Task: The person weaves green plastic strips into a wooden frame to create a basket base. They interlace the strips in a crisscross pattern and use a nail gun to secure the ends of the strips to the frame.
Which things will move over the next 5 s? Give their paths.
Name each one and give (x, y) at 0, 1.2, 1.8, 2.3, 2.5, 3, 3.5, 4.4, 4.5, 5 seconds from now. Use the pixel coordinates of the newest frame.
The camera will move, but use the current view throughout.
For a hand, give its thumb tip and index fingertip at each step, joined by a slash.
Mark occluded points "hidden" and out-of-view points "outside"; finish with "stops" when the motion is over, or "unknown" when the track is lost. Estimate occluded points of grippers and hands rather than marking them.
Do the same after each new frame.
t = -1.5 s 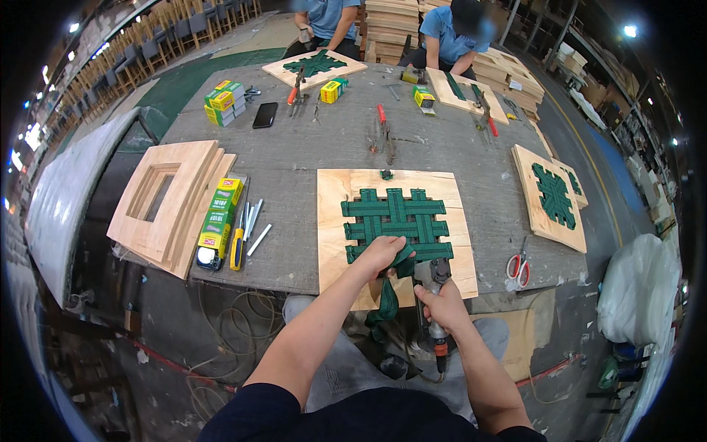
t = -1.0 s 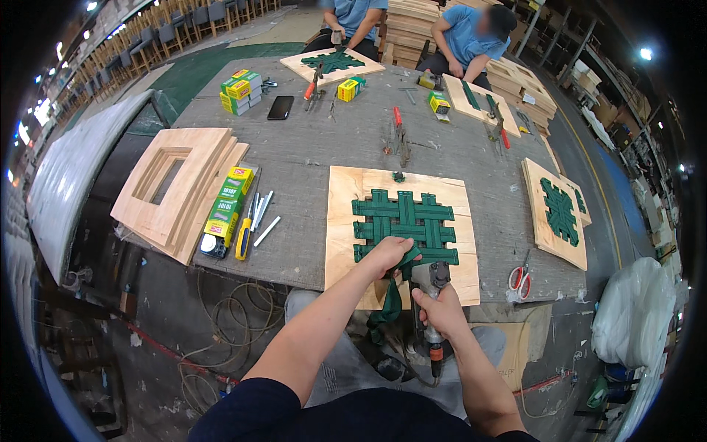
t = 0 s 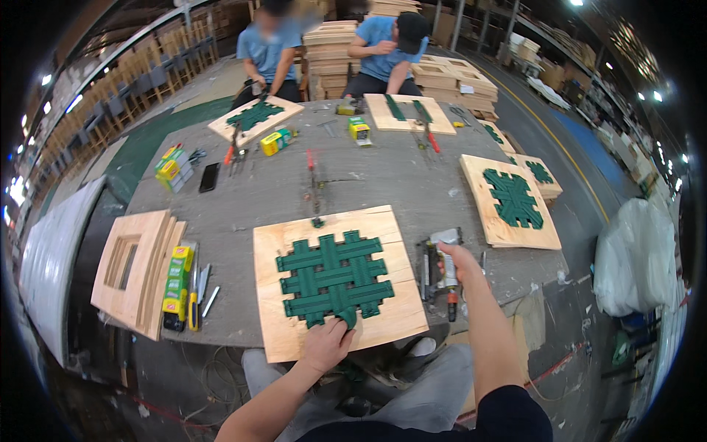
red-handled scissors: hidden (402, 328) (377, 318) (385, 308) (465, 283) (482, 278) stops
long green webbing strip: (347, 323) (322, 338) (324, 348) (323, 345) (310, 351) (288, 348) (292, 353) (302, 302) stops
red-handled toggle clamp: (314, 180) (314, 180) (314, 180) (314, 180) (314, 180) (314, 180) (314, 180) (315, 188) (305, 194) (300, 166)
left hand: (353, 333)/(346, 327) (328, 288)/(334, 298) (330, 299)/(335, 311) (316, 324)/(327, 332) (295, 339)/(309, 342) (264, 343)/(281, 336) (263, 306)/(252, 303) (293, 295)/(296, 259) (288, 299)/(289, 263) (289, 292)/(291, 258)
right hand: (436, 241)/(435, 249) (403, 337)/(409, 315) (380, 327)/(373, 311) (386, 310)/(390, 293) (459, 287)/(470, 273) (316, 384)/(318, 361) (350, 392)/(345, 378) (299, 160)/(306, 153) (283, 163)/(290, 166) (303, 153)/(306, 147)

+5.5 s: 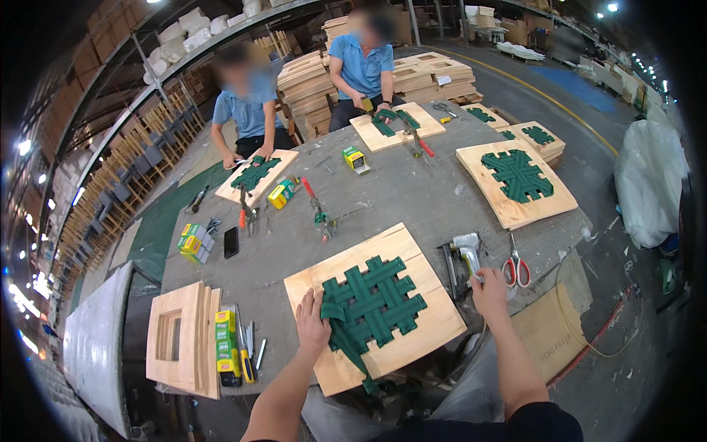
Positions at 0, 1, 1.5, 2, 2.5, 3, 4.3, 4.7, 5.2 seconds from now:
wooden frame with woven green webbing: (371, 304) (365, 305) (341, 319) (326, 319) (333, 312) (325, 305) (333, 316) (339, 322) (339, 322)
long green webbing strip: (346, 340) (362, 390) (362, 393) (368, 393) (340, 359) (339, 356) (344, 367) (375, 382) (393, 383)
left hand: (324, 317)/(319, 292) (354, 375)/(360, 375) (349, 382)/(351, 373) (354, 381)/(365, 374) (334, 324)/(327, 305) (335, 332)/(328, 308) (336, 333)/(327, 316) (360, 376)/(360, 361) (379, 365)/(395, 355)
right hand: (471, 280)/(477, 274) (452, 331)/(459, 325) (417, 369)/(423, 365) (398, 378)/(405, 374) (427, 367)/(427, 364) (297, 185)/(301, 168) (401, 371)/(398, 383) (401, 368)/(400, 379) (404, 407)/(398, 401)

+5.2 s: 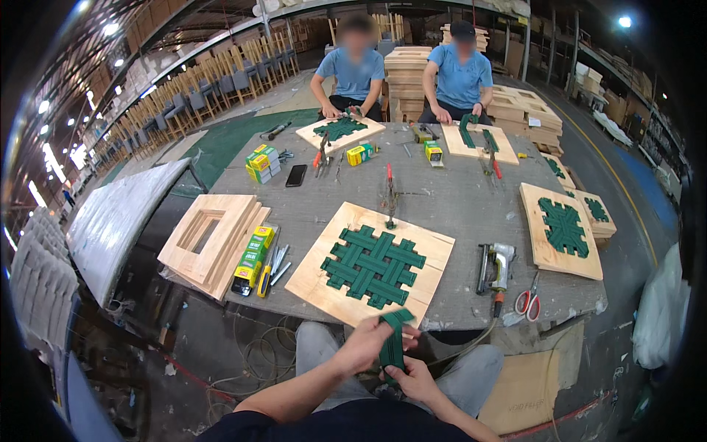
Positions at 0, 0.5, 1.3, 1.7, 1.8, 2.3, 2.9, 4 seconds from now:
long green webbing strip: (392, 343) (407, 332) (423, 339) (405, 339) (402, 330) (396, 300) (410, 310) (412, 311)
left hand: (392, 317)/(407, 316) (315, 279)/(306, 262) (372, 328)/(373, 329) (393, 304)/(395, 306) (387, 290)/(386, 291) (379, 270)/(373, 269) (370, 261)/(372, 261) (375, 255)/(376, 256)
right hand: (387, 372)/(385, 365) (403, 354)/(398, 356) (420, 358)/(413, 362) (406, 361)/(403, 362) (408, 362)/(407, 359) (410, 328)/(416, 313) (394, 266)/(382, 273) (388, 256)/(371, 260)

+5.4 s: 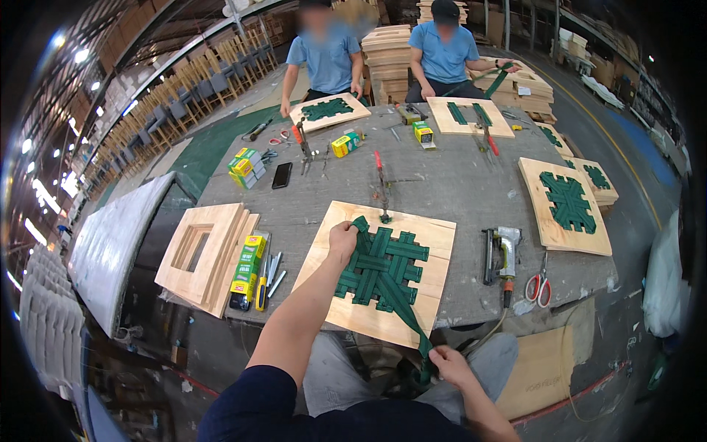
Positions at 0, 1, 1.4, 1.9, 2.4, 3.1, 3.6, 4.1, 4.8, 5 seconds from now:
pneumatic nail gun: (503, 254) (503, 254) (503, 254) (503, 254) (503, 254) (503, 254) (503, 254) (503, 254) (511, 255) (502, 238)
left hand: (358, 227)/(360, 225) (364, 247)/(366, 247) (359, 250)/(362, 252) (353, 243)/(357, 250) (352, 248)/(348, 246) (342, 238)/(344, 231) (353, 243)/(349, 229) stops
right hand: (432, 348)/(430, 353) (432, 303)/(434, 293) (368, 246)/(370, 243) (364, 246)/(362, 240) (360, 240)/(359, 236) (358, 227)/(360, 225) (355, 227)/(359, 223) (409, 238)/(408, 240) (510, 252)/(517, 241) (491, 227)/(499, 221)

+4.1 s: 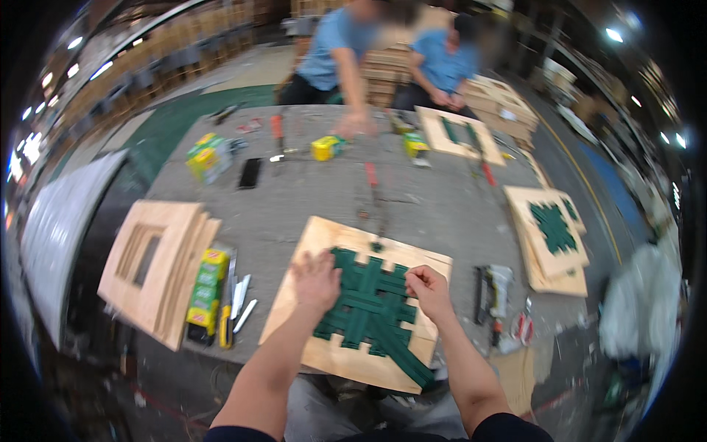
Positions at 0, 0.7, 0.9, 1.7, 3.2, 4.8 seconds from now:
pneumatic nail gun: (494, 294) (505, 295) (511, 285) (369, 254) (368, 262) (492, 311)
left hand: (339, 270)/(330, 254) (345, 268)/(336, 253) (344, 269)/(336, 253) (347, 269)/(339, 252) (342, 269)/(332, 262) (321, 257)/(313, 244)
right hand: (411, 274)/(409, 274) (505, 292)/(512, 282) (502, 274)/(508, 267) (341, 245)/(351, 245) (339, 252)/(345, 252) (468, 339)/(478, 326)

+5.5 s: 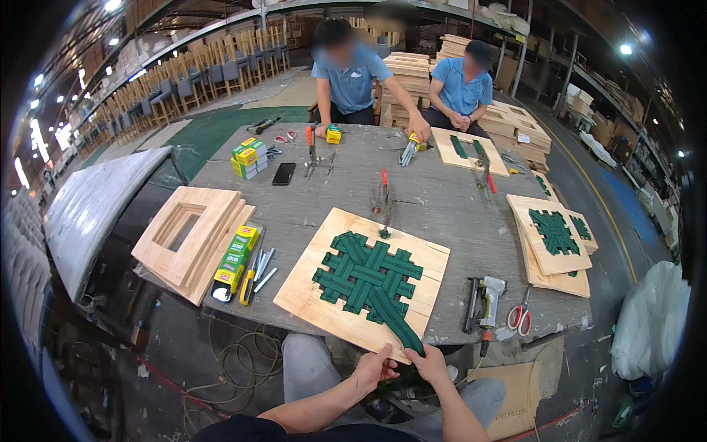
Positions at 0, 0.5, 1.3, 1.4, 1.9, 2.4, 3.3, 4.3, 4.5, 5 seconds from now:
long green webbing strip: (400, 328) (390, 337) (390, 339) (385, 331) (386, 322) (387, 346) (389, 360) (376, 335) (381, 343) (387, 344)
left hand: (388, 343)/(393, 354) (381, 359)/(386, 373) (411, 373)/(414, 389) (407, 375)/(405, 390) (379, 362)/(403, 329) (371, 356)/(398, 326) (371, 352)/(402, 338) (400, 367)/(407, 357) (397, 366)/(405, 356) (407, 367)/(403, 360)
right hand: (405, 350)/(409, 350) (404, 367)/(401, 376) (393, 333)/(382, 341) (388, 333)/(380, 341) (390, 332)/(384, 341) (399, 367)/(396, 378) (402, 382)/(401, 393) (395, 371)/(394, 373) (457, 337)/(455, 337) (482, 299)/(492, 298)

